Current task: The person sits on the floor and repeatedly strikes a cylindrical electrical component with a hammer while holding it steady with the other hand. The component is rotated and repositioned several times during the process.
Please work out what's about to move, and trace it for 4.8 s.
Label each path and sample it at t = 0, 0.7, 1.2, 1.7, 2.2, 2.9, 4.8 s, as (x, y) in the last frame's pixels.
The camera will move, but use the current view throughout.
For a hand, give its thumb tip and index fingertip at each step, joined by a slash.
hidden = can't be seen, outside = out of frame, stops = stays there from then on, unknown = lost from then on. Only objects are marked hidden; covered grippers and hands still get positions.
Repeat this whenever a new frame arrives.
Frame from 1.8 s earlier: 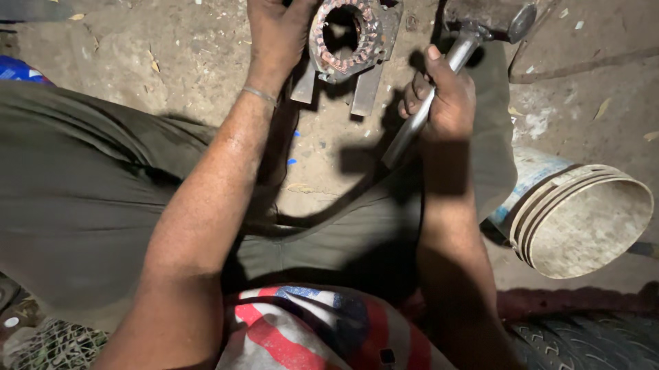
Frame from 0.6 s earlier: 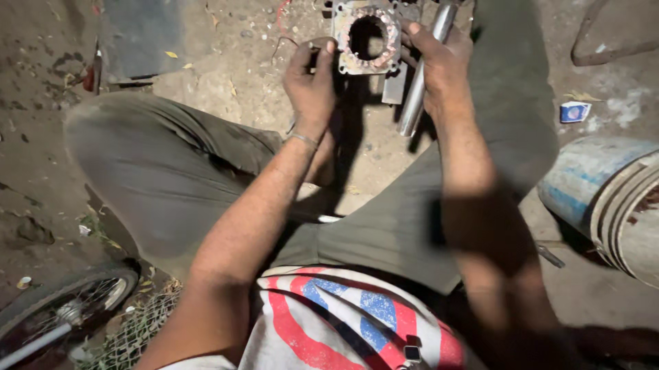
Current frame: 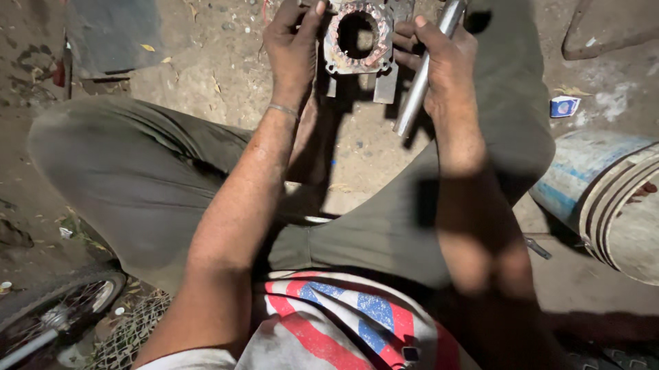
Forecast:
metal-handled hammer: (435, 46) (427, 32) (373, 32) (405, 38) (428, 48) (420, 43) (408, 68)
motor stator with copper windings: (357, 36) (351, 29) (339, 25) (353, 27) (333, 27) stops
left hand: (317, 8)/(317, 8) (333, 5)/outside (334, 5)/outside (343, 5)/outside unknown
right hand: (419, 18)/(417, 15) (396, 26)/(412, 18) (349, 29)/(366, 1) (382, 29)/(389, 22) (419, 10)/(417, 28) (412, 7)/(407, 23) (406, 13)/(402, 29)

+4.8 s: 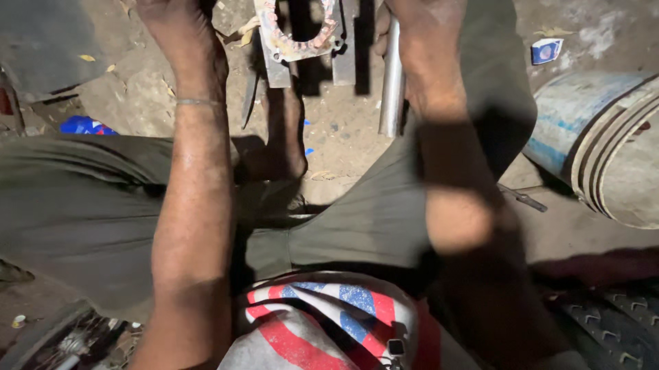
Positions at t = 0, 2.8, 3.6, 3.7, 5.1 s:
metal-handled hammer: (394, 46) (313, 26) (385, 43) (387, 39) (332, 24)
motor stator with copper windings: (301, 18) (285, 29) (283, 18) (283, 18) (295, 24)
right hand: outside (289, 15)/(317, 23) outside/(371, 0) outside (307, 12)/outside

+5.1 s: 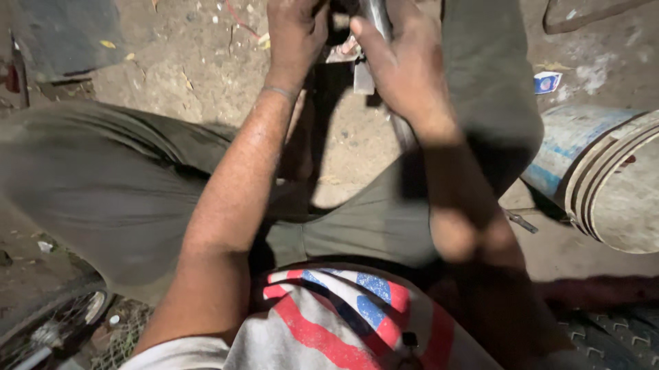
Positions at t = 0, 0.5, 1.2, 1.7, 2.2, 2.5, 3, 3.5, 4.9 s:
metal-handled hammer: (379, 31) (389, 34) (428, 53) (422, 55) (388, 25) (422, 30) (446, 29) (426, 34) (416, 47)
motor stator with copper windings: (341, 29) (346, 26) (341, 23) (346, 25) (344, 26) (339, 25) (346, 27) (346, 28) (355, 26)
left hand: (324, 2)/outside (326, 1)/outside outside (332, 1)/(324, 1) (329, 6)/(325, 2) outside/(310, 8) outside/(322, 8) (321, 3)/(314, 11) (335, 2)/(331, 3)
right hand: (360, 18)/(371, 1) (369, 20)/(374, 15) outside/(420, 5) outside/(408, 16) (371, 23)/(380, 12) (399, 15)/(404, 20) (422, 8)/(435, 25) (400, 7)/(410, 28) (392, 15)/(392, 11)

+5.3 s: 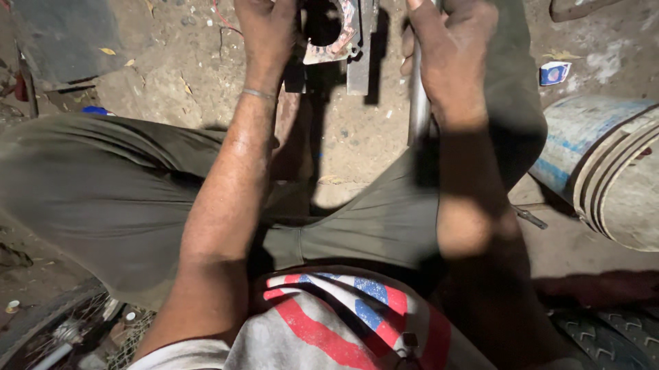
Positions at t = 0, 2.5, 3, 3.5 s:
metal-handled hammer: (420, 62) (427, 39) (417, 46) (422, 66)
motor stator with copper windings: (325, 25) hidden (342, 24) (337, 26)
right hand: outside/(404, 16) (412, 12)/(414, 30) (396, 4)/(395, 16) outside/(411, 22)

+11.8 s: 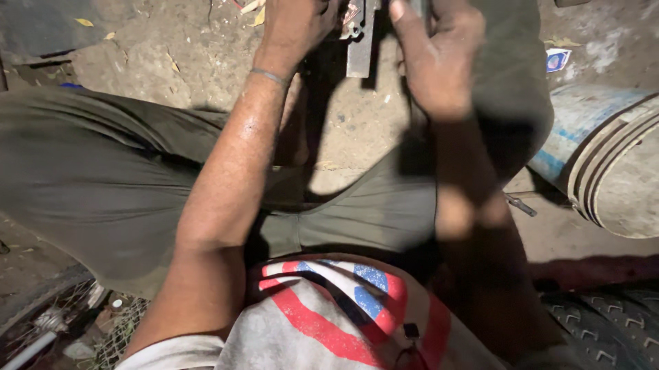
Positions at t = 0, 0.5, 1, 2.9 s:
metal-handled hammer: (418, 31) (426, 74) (441, 21) (418, 14)
right hand: (396, 3)/(398, 13) outside/(417, 19) outside/(424, 6) (398, 2)/(406, 11)

